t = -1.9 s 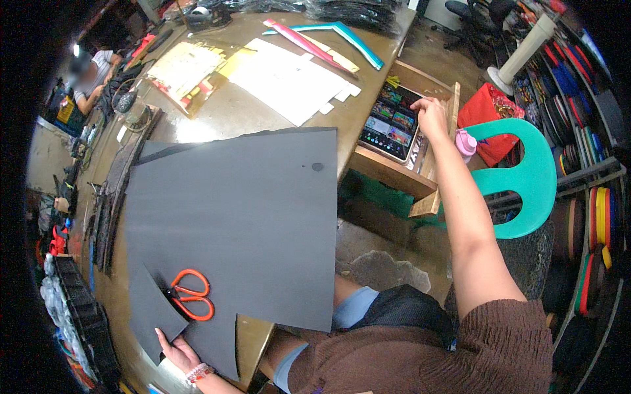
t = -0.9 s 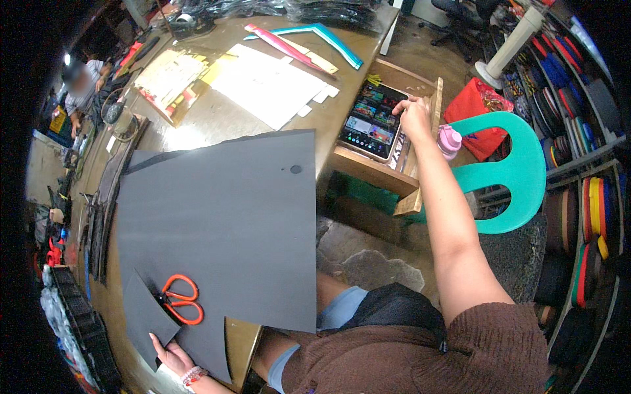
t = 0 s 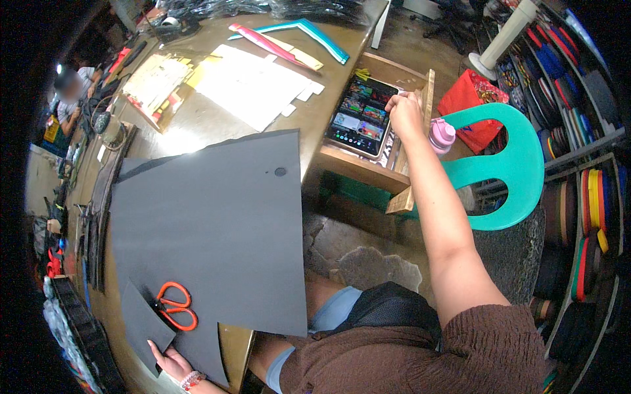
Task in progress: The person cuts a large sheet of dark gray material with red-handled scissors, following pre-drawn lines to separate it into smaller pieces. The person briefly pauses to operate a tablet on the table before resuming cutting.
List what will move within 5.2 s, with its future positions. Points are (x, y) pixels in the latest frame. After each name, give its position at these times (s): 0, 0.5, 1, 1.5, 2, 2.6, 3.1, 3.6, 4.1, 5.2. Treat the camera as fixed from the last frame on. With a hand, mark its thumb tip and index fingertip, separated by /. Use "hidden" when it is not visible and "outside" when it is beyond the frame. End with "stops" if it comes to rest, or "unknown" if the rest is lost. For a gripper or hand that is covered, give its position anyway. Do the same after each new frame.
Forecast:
right hand: (393, 108)/(389, 109) (392, 108)/(385, 108) (385, 103)/(377, 95) (390, 103)/(384, 94) (380, 91)/(377, 89) (378, 101)/(373, 97) (385, 107)/(379, 106) (392, 108)/(390, 103) (391, 105)/(388, 94) (390, 103)/(376, 96)

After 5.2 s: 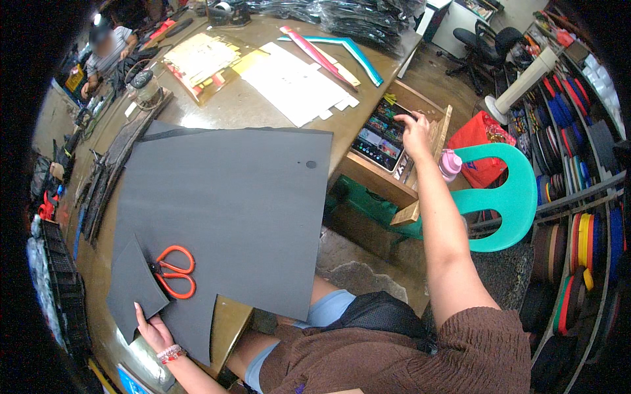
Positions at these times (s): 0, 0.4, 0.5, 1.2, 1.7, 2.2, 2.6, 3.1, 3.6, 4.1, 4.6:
right hand: (409, 129)/(398, 120) (408, 137)/(399, 131) (409, 134)/(398, 126) (413, 134)/(406, 129) (413, 134)/(402, 127) (406, 132)/(392, 119) (405, 130)/(394, 116) (405, 125)/(396, 120) (395, 126)/(382, 110) (405, 118)/(394, 103) (413, 128)/(408, 120)

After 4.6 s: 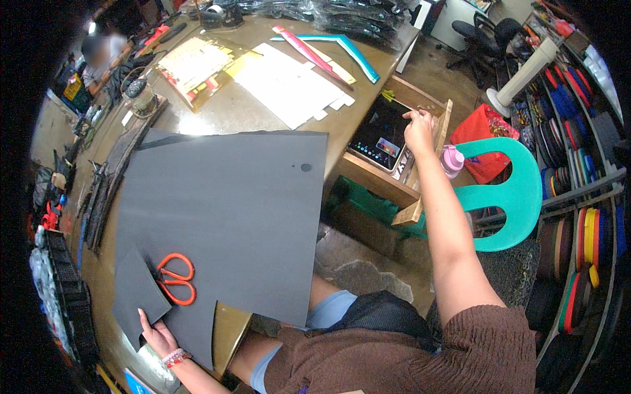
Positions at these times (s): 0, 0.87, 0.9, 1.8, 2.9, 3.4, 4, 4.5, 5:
right hand: (413, 124)/(407, 116) (403, 129)/(388, 121) (403, 130)/(389, 122) (409, 126)/(401, 121) (402, 125)/(392, 119) (401, 120)/(389, 112) (420, 123)/(411, 114) (409, 127)/(396, 122) (410, 127)/(396, 120)

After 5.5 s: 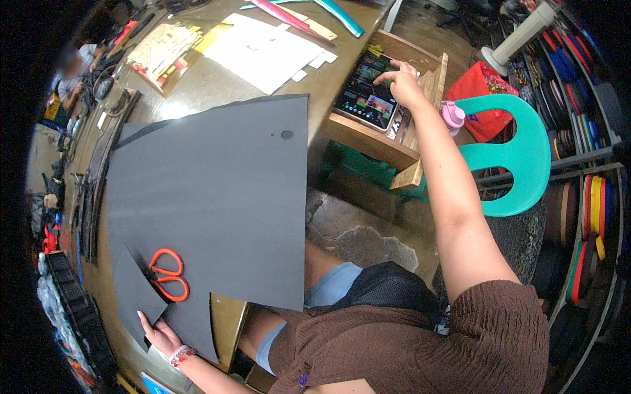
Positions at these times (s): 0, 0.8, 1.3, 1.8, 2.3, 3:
right hand: (398, 83)/(378, 81) (403, 83)/(390, 77) (404, 79)/(392, 76) (400, 80)/(386, 77) (395, 80)/(380, 76) (427, 100)/(441, 90)

